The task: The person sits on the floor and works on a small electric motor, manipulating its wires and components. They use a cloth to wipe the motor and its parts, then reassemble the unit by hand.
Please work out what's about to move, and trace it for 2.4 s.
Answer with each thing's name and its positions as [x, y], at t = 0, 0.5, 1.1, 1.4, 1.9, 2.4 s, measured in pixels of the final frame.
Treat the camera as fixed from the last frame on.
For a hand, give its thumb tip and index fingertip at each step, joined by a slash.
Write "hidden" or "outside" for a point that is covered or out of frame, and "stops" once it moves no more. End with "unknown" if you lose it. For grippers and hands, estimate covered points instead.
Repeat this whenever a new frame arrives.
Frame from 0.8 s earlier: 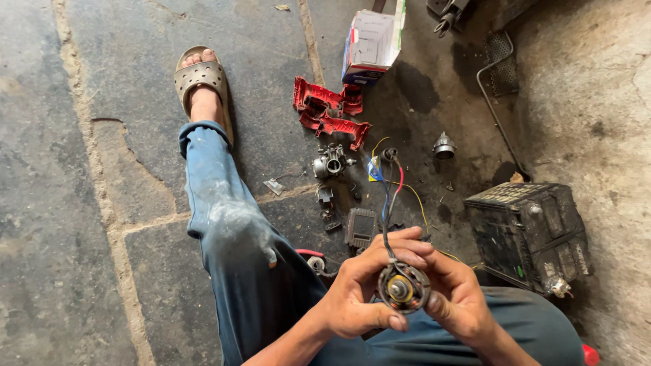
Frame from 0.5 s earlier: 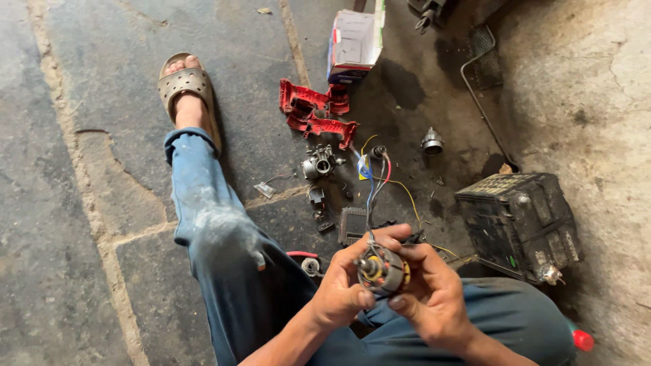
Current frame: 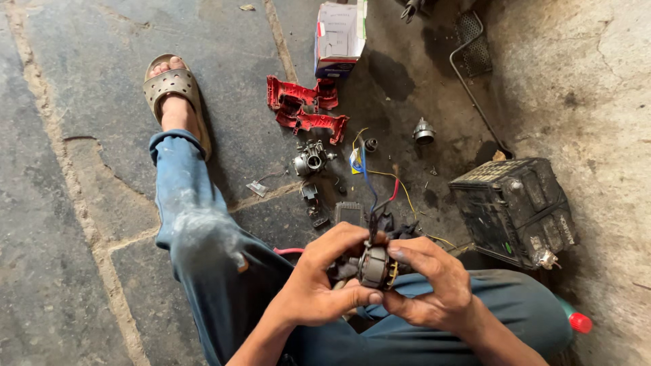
small electric motor with wires: [375, 267] [376, 274] [371, 282] [371, 283] [369, 285] [367, 285]
left hand: [377, 304]/[374, 236] [381, 310]/[376, 250] [373, 319]/[370, 256] stops
right hand: [375, 293]/[394, 248] [383, 291]/[399, 262] [381, 303]/[393, 260] [379, 302]/[392, 260] [379, 300]/[386, 261] [374, 306]/[378, 262]

